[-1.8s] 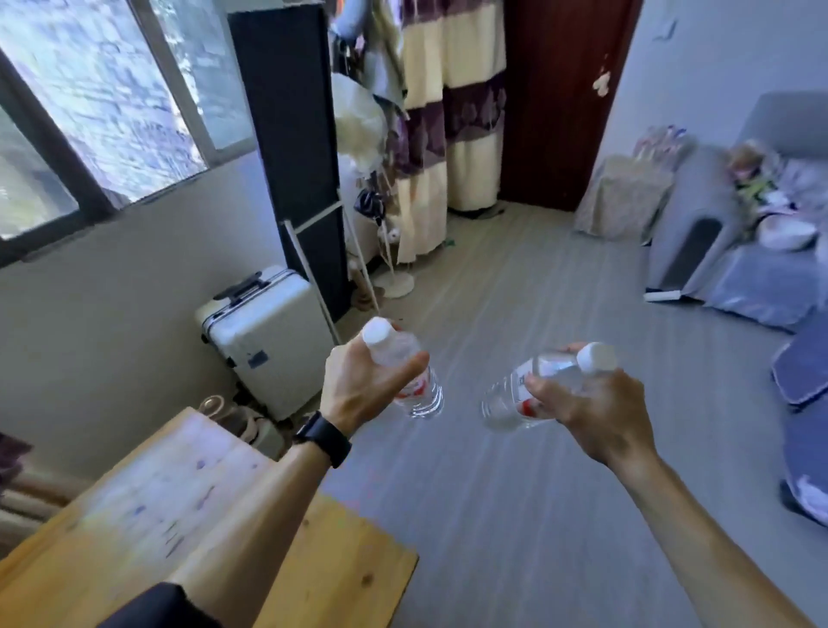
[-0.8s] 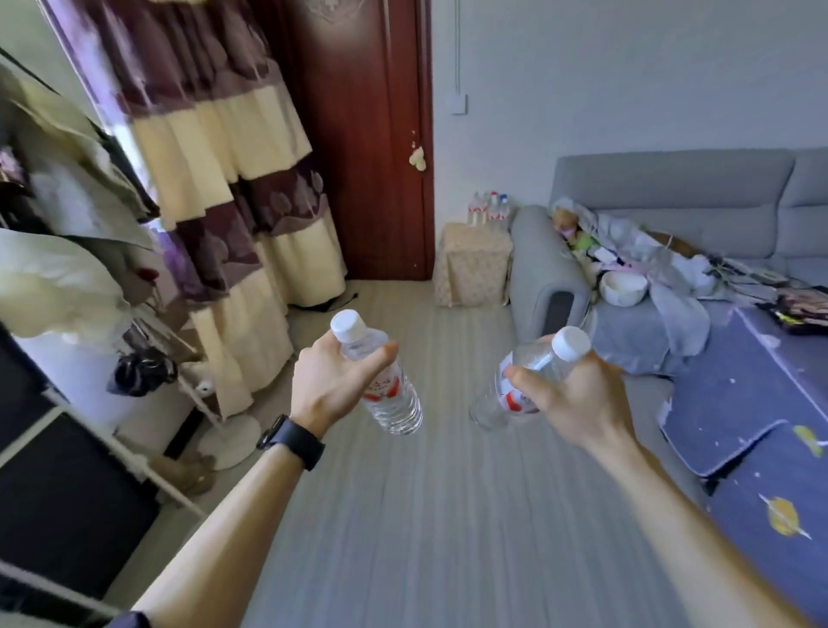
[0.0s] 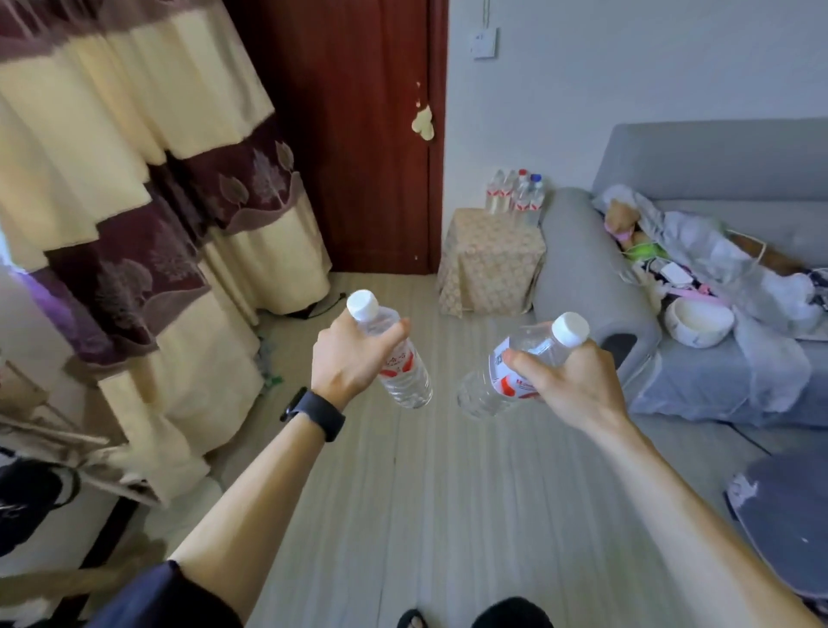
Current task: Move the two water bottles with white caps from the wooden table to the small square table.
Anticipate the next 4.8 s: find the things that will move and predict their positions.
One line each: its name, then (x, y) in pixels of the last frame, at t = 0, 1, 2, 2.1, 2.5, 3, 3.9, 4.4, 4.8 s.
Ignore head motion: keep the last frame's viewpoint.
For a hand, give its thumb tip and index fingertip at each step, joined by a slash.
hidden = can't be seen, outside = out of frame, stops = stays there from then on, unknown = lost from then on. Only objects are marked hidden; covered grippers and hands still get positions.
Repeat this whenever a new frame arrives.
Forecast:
small white-capped water bottle: (392, 354) (462, 169) (493, 178) (493, 179) (490, 199) (489, 194) (496, 182) stops
small white-capped water bottle: (517, 369) (518, 170) (522, 167) (520, 173) (511, 199) (509, 192) (506, 179) stops
left hand: (406, 321)/(397, 326) (473, 153)/(464, 163) (503, 171)/(491, 179) (502, 176)/(492, 182) (498, 196)/(488, 200) (496, 198)/(486, 190) (499, 182)/(497, 181) (500, 186)/(492, 186) (501, 187)/(490, 187)
right hand: (511, 352)/(522, 355) (509, 161)/(522, 167) (515, 167)/(523, 166) (513, 172)/(520, 173) (504, 197)/(512, 200) (503, 195)/(512, 191) (508, 177)/(509, 177) stops

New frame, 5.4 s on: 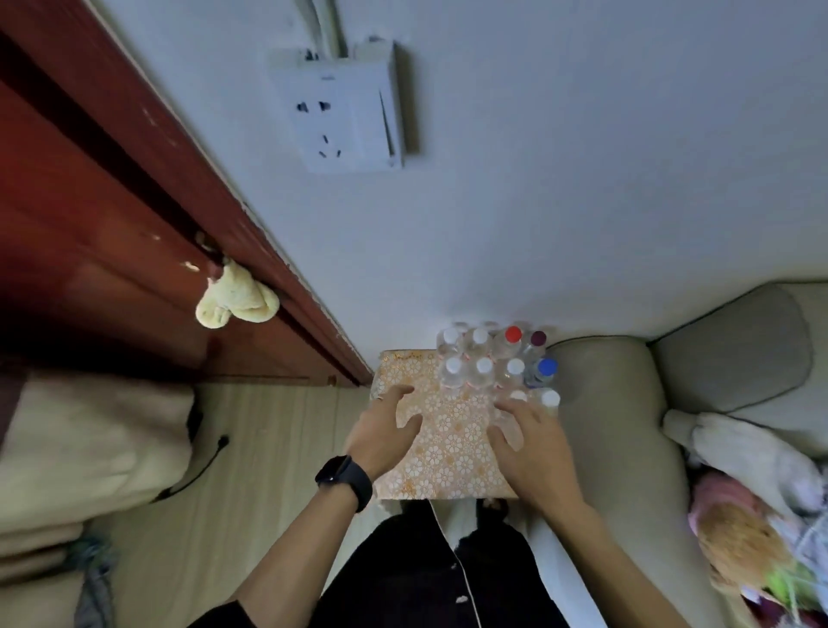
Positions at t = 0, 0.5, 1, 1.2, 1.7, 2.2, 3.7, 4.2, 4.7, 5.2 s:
left hand: (421, 413)/(414, 385) (309, 589)/(278, 564) unknown
right hand: (491, 429)/(492, 405) (372, 517)/(361, 497) outside unknown

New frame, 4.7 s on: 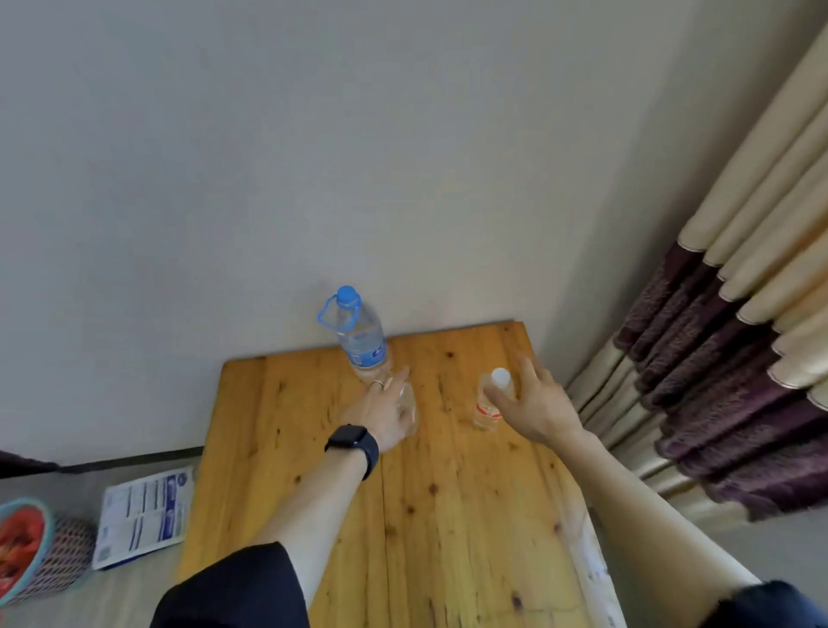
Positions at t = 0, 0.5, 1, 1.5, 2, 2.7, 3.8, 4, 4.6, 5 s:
small white-capped water bottle: (406, 405) (401, 411) (348, 561) (324, 619) (339, 594) outside hidden hidden hidden hidden
small white-capped water bottle: (492, 399) (482, 395) (430, 566) (401, 613) (404, 609) outside hidden hidden hidden hidden
left hand: (411, 406)/(407, 364) (398, 406)/(399, 397) (341, 560)/(352, 538) outside/(318, 568) (364, 607)/(343, 573) outside unknown
right hand: (487, 383)/(516, 351) (471, 380)/(488, 374) (429, 568)/(445, 548) (384, 627)/(434, 577) outside/(414, 588) outside unknown

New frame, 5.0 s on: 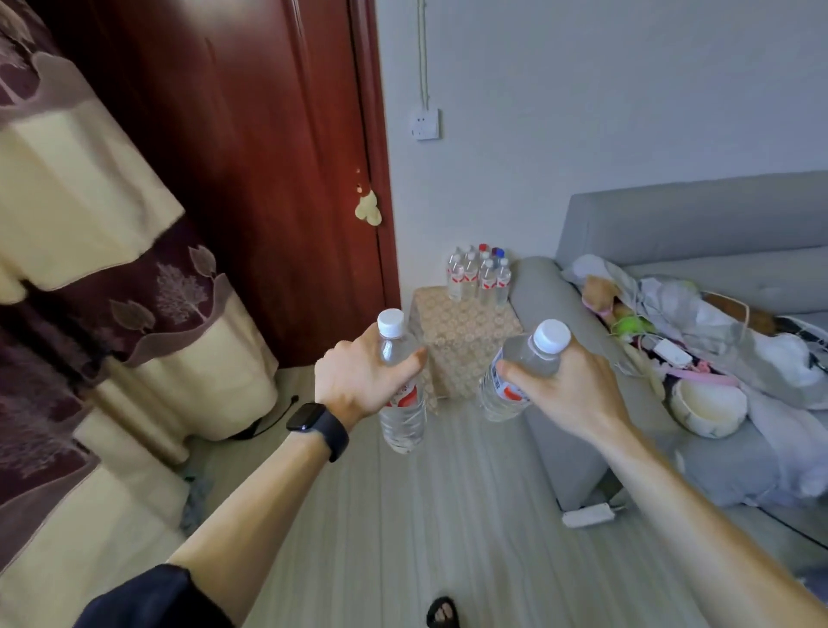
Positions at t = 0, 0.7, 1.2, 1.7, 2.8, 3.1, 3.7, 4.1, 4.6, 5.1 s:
small white-capped water bottle: (400, 382) (454, 278) (448, 265) (447, 275) (453, 288) (457, 275) (460, 273) (460, 270) (463, 252) (467, 232)
small white-capped water bottle: (520, 372) (517, 277) (490, 267) (479, 277) (468, 291) (472, 277) (473, 272) stops
left hand: (424, 347)/(393, 347) (461, 250)/(446, 266) (455, 246)/(442, 262) (458, 269)/(448, 272) (456, 286)/(452, 283) (461, 273)/(456, 271) (467, 270)/(454, 270) (469, 269)/(452, 262) (469, 262)/(464, 254) (459, 229)/(451, 221)
right hand: (501, 363)/(528, 359) (506, 269)/(521, 266) (480, 263)/(491, 259) (468, 271)/(479, 270) (469, 283)/(472, 284) (470, 271)/(473, 270) (475, 266)/(475, 264) (472, 264)/(478, 259) (478, 258)/(479, 263) (481, 224)/(473, 219)

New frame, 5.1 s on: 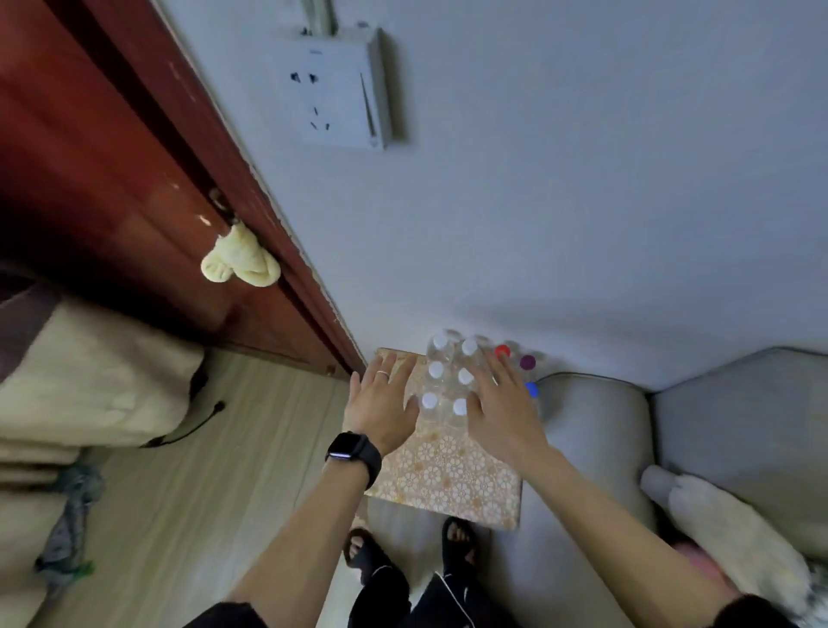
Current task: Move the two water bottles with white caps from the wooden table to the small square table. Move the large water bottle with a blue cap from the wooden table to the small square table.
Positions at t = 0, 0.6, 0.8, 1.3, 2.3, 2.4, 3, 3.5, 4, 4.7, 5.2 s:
left hand: (413, 392)/(410, 350) outside outside unknown
right hand: (473, 392)/(468, 357) outside outside unknown

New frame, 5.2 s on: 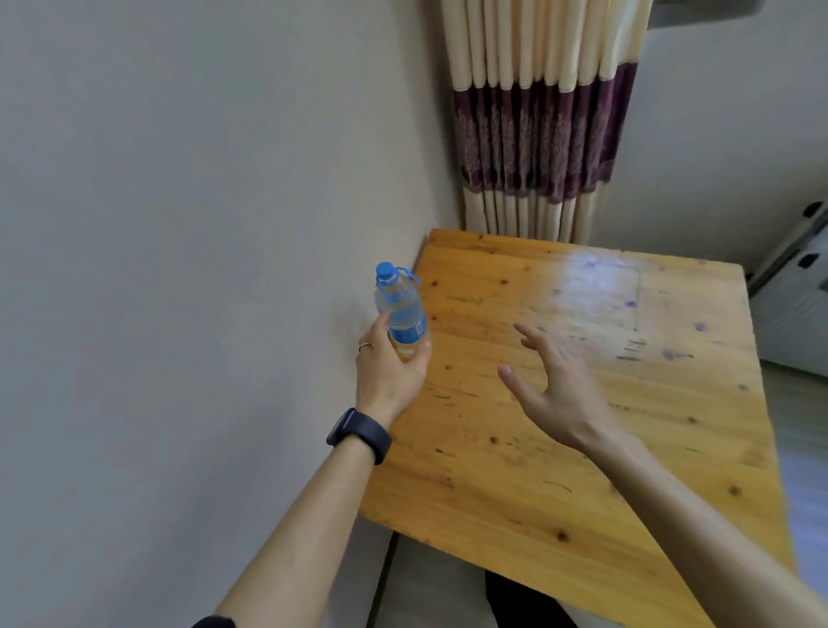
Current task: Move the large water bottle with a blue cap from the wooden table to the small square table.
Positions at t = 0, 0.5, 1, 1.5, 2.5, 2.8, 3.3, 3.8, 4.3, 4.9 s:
large blue-capped water bottle: (402, 311) (401, 312) (397, 343) (518, 385) hidden hidden hidden hidden hidden hidden
left hand: (427, 338)/(392, 311) (416, 268)/(384, 266) (403, 296)/(388, 286) (520, 318)/(498, 331) unknown
right hand: (502, 365)/(520, 321) (420, 325)/(442, 291) (403, 359)/(419, 323) (501, 415)/(535, 380) unknown

